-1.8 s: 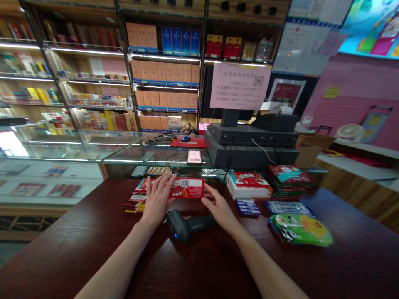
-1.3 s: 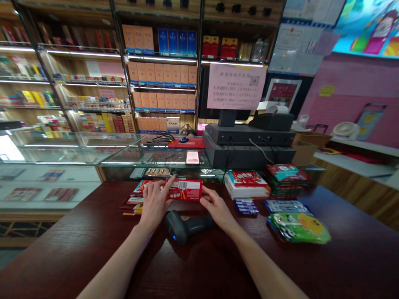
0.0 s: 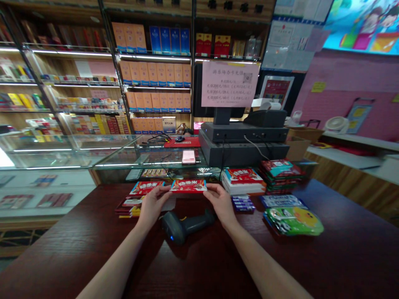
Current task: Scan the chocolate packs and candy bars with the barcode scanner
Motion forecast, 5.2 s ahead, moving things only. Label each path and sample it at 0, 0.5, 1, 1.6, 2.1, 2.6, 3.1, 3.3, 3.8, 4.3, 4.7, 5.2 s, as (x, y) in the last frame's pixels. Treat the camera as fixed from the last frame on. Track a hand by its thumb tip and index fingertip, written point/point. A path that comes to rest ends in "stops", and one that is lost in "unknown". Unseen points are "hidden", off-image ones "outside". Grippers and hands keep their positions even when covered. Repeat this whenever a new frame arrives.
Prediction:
red chocolate pack: (188, 185) (185, 183) (174, 173) (147, 178) (144, 181) (145, 187) stops
left hand: (171, 192)/(171, 190) (167, 191)/(167, 185) (153, 185)/(155, 178) (123, 191)/(130, 181) (121, 187)/(129, 187) (121, 189)/(129, 190) (123, 191)/(132, 191) (123, 190)/(132, 190) (123, 187)/(131, 189) (127, 188)/(134, 184) (140, 188)/(144, 178) (164, 189)/(170, 178)
right hand: (204, 191)/(205, 186) (202, 194)/(204, 182) (191, 183)/(190, 171) (164, 182)/(162, 172) (160, 180)/(158, 184) (159, 183)/(158, 190) (159, 183)/(158, 190) (159, 183)/(157, 189) (158, 183)/(158, 188) (163, 182)/(161, 187) (170, 186)/(167, 186) (188, 189)/(185, 184)

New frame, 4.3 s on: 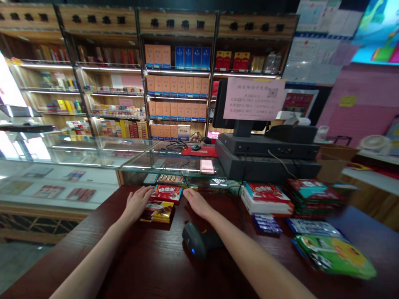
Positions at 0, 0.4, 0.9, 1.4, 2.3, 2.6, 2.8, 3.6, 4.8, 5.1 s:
red chocolate pack: (266, 194) (266, 194) (266, 194) (266, 194) (266, 194) (262, 192) (264, 192) (264, 192) (231, 193) (220, 192)
left hand: (150, 191)/(155, 189) (162, 193)/(166, 183) (186, 197)/(192, 187) (211, 200)/(218, 191) (246, 205)/(251, 195) (254, 207)/(256, 194) (259, 207)/(258, 192) (255, 206)/(253, 196) (220, 205)/(221, 198) (208, 204)/(210, 197)
right hand: (184, 190)/(181, 194) (191, 195)/(187, 194) (211, 201)/(206, 194) (235, 202)/(230, 193) (268, 200)/(264, 192) (273, 200)/(270, 192) (276, 198)/(273, 191) (276, 199)/(273, 194) (242, 203)/(241, 194) (231, 203)/(230, 193)

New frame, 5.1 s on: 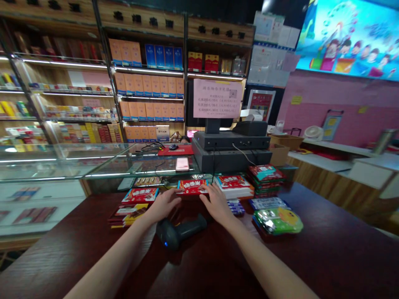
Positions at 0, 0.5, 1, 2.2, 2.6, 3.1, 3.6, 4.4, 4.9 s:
red chocolate pack: (192, 186) (184, 186) (182, 186) (181, 191) (180, 192) (179, 195) (178, 196) (168, 190) (158, 187)
left hand: (180, 199)/(183, 192) (168, 200)/(172, 194) (166, 202)/(170, 196) (165, 201)/(166, 187) (167, 205)/(164, 184) (166, 205)/(165, 184) (165, 206)/(168, 186) (156, 202)/(156, 182) (148, 199)/(145, 180)
right hand: (202, 194)/(202, 186) (200, 197)/(202, 180) (201, 199)/(201, 182) (202, 196)/(197, 190) (201, 193)/(197, 189) (198, 194)/(195, 190) (197, 194)/(193, 190) (195, 204)/(194, 187) (187, 249)/(177, 213)

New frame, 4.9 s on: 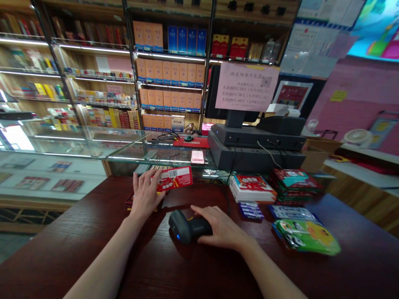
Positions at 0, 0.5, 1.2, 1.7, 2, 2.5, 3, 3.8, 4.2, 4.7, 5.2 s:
black barcode scanner: (187, 228) (186, 221) (193, 203) (192, 204) (190, 212) (184, 230) stops
red chocolate pack: (175, 179) (172, 177) (173, 178) (173, 178) (173, 178) (173, 178) (181, 182) (189, 189) (189, 189) (191, 185) (194, 186)
left hand: (162, 188)/(161, 169) (160, 188)/(159, 169) (161, 188)/(161, 169) (161, 189)/(161, 169) (161, 189)/(161, 169) (161, 188)/(161, 169) (167, 190)/(169, 171) (174, 196)/(178, 177) (173, 196)/(178, 175) (175, 191)/(175, 177) (176, 189)/(175, 187)
right hand: (198, 245)/(191, 207) (197, 230)/(189, 209) (200, 215)/(199, 189) (200, 218)/(199, 190) (199, 224)/(195, 195) (196, 240)/(185, 212) (204, 206)/(200, 192) (208, 200)/(207, 186) (207, 201)/(206, 187) (208, 198)/(209, 186) (211, 195)/(212, 192)

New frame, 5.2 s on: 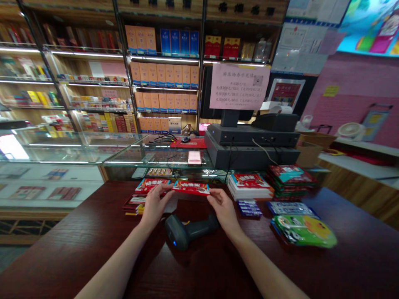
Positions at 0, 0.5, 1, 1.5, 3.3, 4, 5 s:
red chocolate pack: (191, 187) (186, 187) (168, 180) (152, 182) stops
left hand: (174, 191)/(173, 189) (169, 191)/(170, 184) (148, 185)/(152, 179) (132, 184)/(138, 181) unknown
right hand: (208, 195)/(209, 193) (204, 199)/(205, 189) (185, 190)/(183, 182) (169, 190)/(167, 182) (169, 195)/(165, 187) (169, 197)/(165, 195) (169, 199)/(163, 197)

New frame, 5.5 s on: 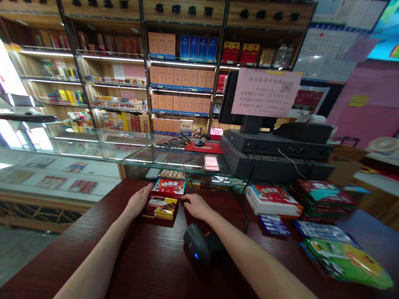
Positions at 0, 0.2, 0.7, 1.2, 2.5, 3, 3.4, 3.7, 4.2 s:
left hand: (150, 186)/(153, 187) (150, 186)/(153, 188) (151, 186)/(154, 188) (150, 186)/(154, 189) (200, 191)/(198, 185) (226, 197)/(226, 189) (244, 201)/(244, 192) (261, 208)/(259, 194) (269, 213)/(265, 195)
right hand: (185, 204)/(178, 200) (185, 205)/(178, 201) (186, 204)/(181, 198) (186, 205)/(181, 197) (233, 203)/(225, 193) (261, 201)/(253, 191) (282, 202)/(273, 192) (287, 204)/(280, 194) (286, 205)/(283, 196)

